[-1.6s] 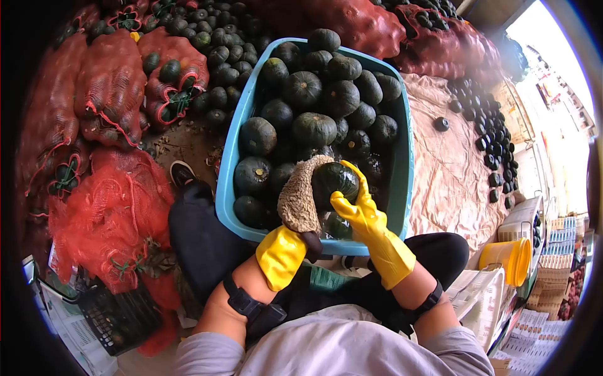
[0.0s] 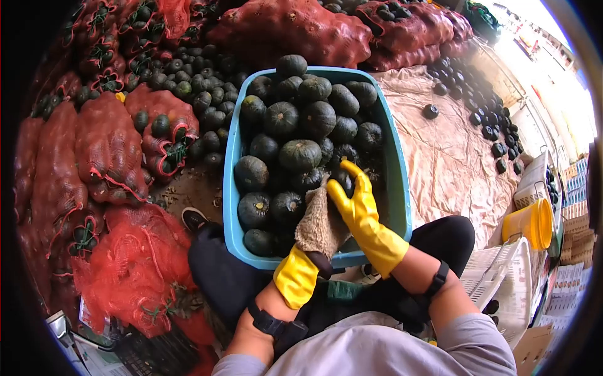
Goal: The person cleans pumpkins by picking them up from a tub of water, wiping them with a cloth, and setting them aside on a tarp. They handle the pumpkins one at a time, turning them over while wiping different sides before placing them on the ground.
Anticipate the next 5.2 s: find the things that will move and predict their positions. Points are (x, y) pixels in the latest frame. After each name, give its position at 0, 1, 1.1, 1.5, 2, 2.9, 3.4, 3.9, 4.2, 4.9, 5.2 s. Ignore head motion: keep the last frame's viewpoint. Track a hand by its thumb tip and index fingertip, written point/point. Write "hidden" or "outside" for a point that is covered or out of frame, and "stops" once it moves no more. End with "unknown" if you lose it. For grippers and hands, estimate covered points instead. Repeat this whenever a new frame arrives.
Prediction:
beige fuzzy cloth: (318, 224) (301, 218) (298, 214) (292, 214) (301, 216) (306, 214) (303, 211) (301, 202) (303, 211) (289, 208) (296, 214)
dark green pumpkin: (341, 184) (326, 200) (325, 210) (323, 211) (325, 212) hidden hidden hidden hidden hidden hidden
dark green pumpkin: hidden hidden hidden hidden hidden (367, 235) (349, 227) (320, 222) (329, 199) (321, 216) (327, 212)
left hand: (349, 208)/(344, 182) (341, 213)/(325, 185) (345, 211)/(330, 183) (333, 204)/(318, 188) (336, 208)/(316, 179) (344, 215)/(339, 206) (338, 214)/(334, 210) (312, 198)/(330, 189) (339, 208)/(326, 179) (331, 208)/(330, 187) (331, 208)/(322, 187)
right hand: (325, 194)/(336, 168) (326, 209)/(333, 181) (324, 223)/(327, 183) (318, 218)/(327, 182) (328, 201)/(325, 187) (371, 221)/(370, 202) (338, 233)/(333, 216) (317, 222)/(332, 185) (332, 203)/(335, 178) (325, 230)/(322, 195) (323, 230)/(329, 184)

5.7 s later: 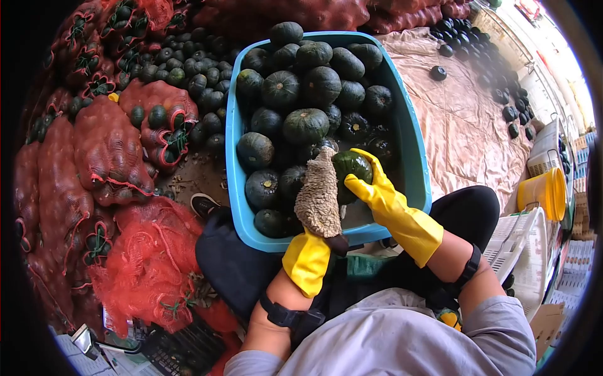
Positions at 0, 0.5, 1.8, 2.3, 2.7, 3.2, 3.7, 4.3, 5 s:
beige fuzzy cloth: (318, 195) (305, 193) (311, 192) (306, 195) (317, 197) (320, 190) (311, 184) (318, 188) (332, 186)
dark green pumpkin: (350, 175) (342, 184) (339, 187) (371, 178) hidden hidden hidden hidden hidden
dark green pumpkin: (380, 149) (380, 149) (380, 149) (380, 149) (381, 148) (368, 160) (335, 205) (341, 187) (355, 177)
left hand: (343, 183)/(332, 160) (340, 179)/(329, 154) (350, 183)/(328, 150) (296, 167)/(340, 161) (328, 166)/(339, 159) (346, 172)/(344, 160) (328, 164)/(322, 152) (330, 172)/(319, 160) (333, 166)/(317, 154)
right hand: (344, 183)/(351, 152) (356, 176)/(345, 168) (344, 177)/(343, 161) (395, 145)/(364, 146) (375, 160)/(379, 130) (361, 176)/(357, 151) (328, 217)/(330, 182) (331, 186)/(335, 158) (356, 157)/(362, 134)

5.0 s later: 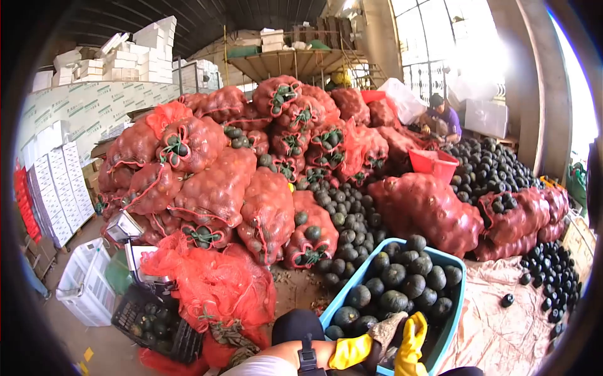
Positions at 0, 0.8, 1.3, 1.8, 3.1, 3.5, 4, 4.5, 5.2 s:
beige fuzzy cloth: (386, 330) (381, 328) (376, 323) (374, 318) (377, 325) (376, 322) (375, 315) (382, 328) (380, 328)
dark green pumpkin: (400, 334) (400, 326) (391, 337) (391, 329) (399, 322) (389, 337) (441, 319) hidden hidden
dark green pumpkin: (405, 348) (405, 348) (405, 348) (405, 348) (405, 348) (405, 348) (405, 348) (406, 362) (397, 326)
left hand: (394, 319)/(391, 311) (400, 325)/(397, 315) (396, 335)/(398, 323) (395, 337)/(398, 316) (400, 326)/(397, 306) (396, 323)/(398, 310) (384, 300)/(397, 314) (402, 319)/(402, 325) (401, 344)/(408, 326)
right hand: (408, 321)/(419, 314) (395, 328)/(413, 314) (394, 325)/(403, 315) (393, 325)/(400, 321) (402, 319)/(418, 311) (398, 328)/(395, 328) (463, 319)/(443, 312) (389, 371)/(399, 362) (390, 327)/(406, 318)

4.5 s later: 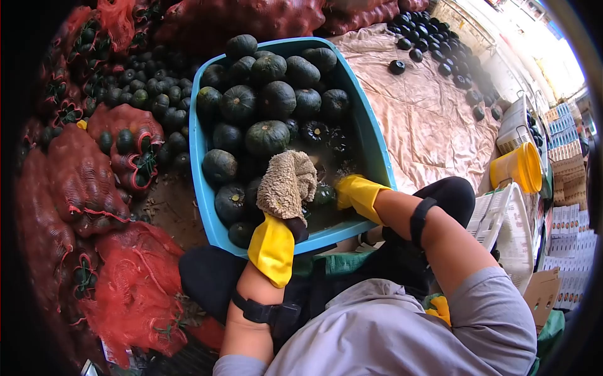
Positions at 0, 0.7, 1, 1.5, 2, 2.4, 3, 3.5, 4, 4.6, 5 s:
beige fuzzy cloth: (285, 185) (283, 186) (283, 183) (280, 187) (269, 188) (263, 184) (259, 182) (273, 184) (268, 186) stops
dark green pumpkin: (345, 191) (306, 181) (307, 180) (305, 179) (304, 172) (302, 172) (300, 184) (307, 166) (302, 174) stops
left hand: (299, 156)/(306, 161) (326, 186)/(316, 159) (310, 175)/(316, 157) (317, 186)/(302, 153) (291, 167)/(301, 154) (293, 168)/(294, 156) (271, 160)/(301, 145) (309, 176)/(297, 149) (319, 187)/(307, 159) (306, 205)/(287, 155) (303, 195)/(290, 159)
right hand: (336, 210)/(334, 190) (296, 185)/(307, 156) (298, 185)/(311, 150) (302, 175)/(301, 151) (298, 193)/(317, 132) (294, 199)/(308, 134) (301, 215)/(290, 149) (314, 168)/(306, 144) (309, 167)/(297, 154) (309, 200)/(297, 156) (308, 201)/(298, 156)

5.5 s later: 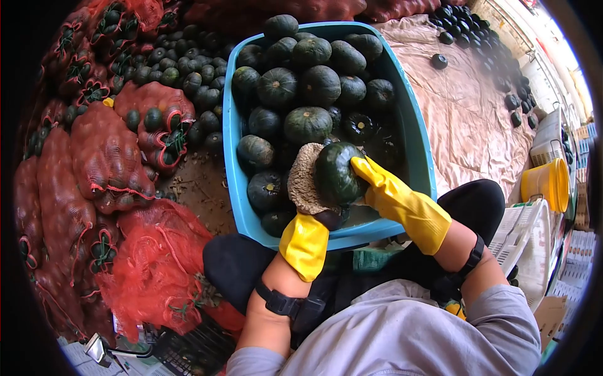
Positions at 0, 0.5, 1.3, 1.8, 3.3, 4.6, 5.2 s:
beige fuzzy cloth: (304, 180) (303, 178) (311, 180) (323, 181) (329, 185) stops
dark green pumpkin: (340, 173) (341, 175) (359, 164) (372, 157) (373, 167) (377, 167) (373, 175)
left hand: (348, 173)/(334, 151) (342, 170)/(332, 152) (347, 172)/(341, 141) (347, 168)/(355, 143) (348, 166)/(353, 147) (355, 177)/(362, 153) (360, 174)/(362, 159)
right hand: (347, 179)/(342, 155) (341, 184)/(340, 147) (369, 166)/(350, 130) (380, 167)/(362, 125) (379, 177)/(362, 137) (386, 175)/(366, 136) (389, 175)/(357, 142)

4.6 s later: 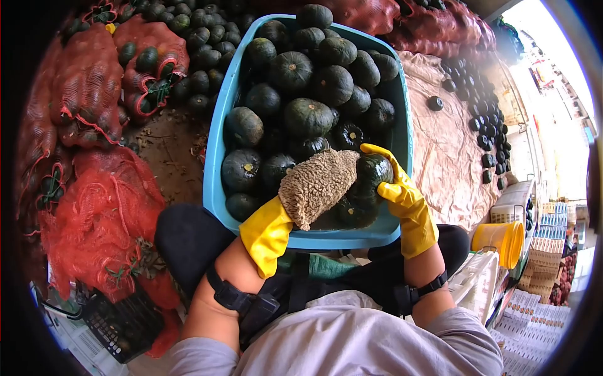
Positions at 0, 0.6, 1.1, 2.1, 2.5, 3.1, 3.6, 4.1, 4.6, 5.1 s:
beige fuzzy cloth: (317, 185) (316, 187) (300, 178) (310, 182) (304, 172) (312, 177) (322, 199) (309, 184) (298, 176) (286, 164)
dark green pumpkin: (369, 179) (365, 185) (338, 174) (348, 167) (352, 195) hidden hidden hidden hidden hidden
mottled green pumpkin: (355, 211) (355, 211) hidden hidden hidden (341, 204) (365, 177) (351, 181) (347, 183) (336, 181)
left hand: (345, 182)/(359, 162) (352, 181)/(357, 168) (341, 181)/(334, 148) (339, 195)/(334, 143) (331, 157)/(343, 161) (340, 211)/(342, 173) (354, 210)/(362, 167) (345, 196)/(350, 161) (342, 200)/(343, 152) (334, 193)/(333, 147)
right hand: (380, 188)/(365, 147) (385, 190)/(357, 150) (328, 185)/(353, 145) (364, 163)/(340, 146) (374, 180)/(348, 160) (329, 220)/(326, 195) (334, 169)/(345, 150) (337, 168)/(343, 148) (329, 191)/(338, 151) (323, 195)/(332, 156)

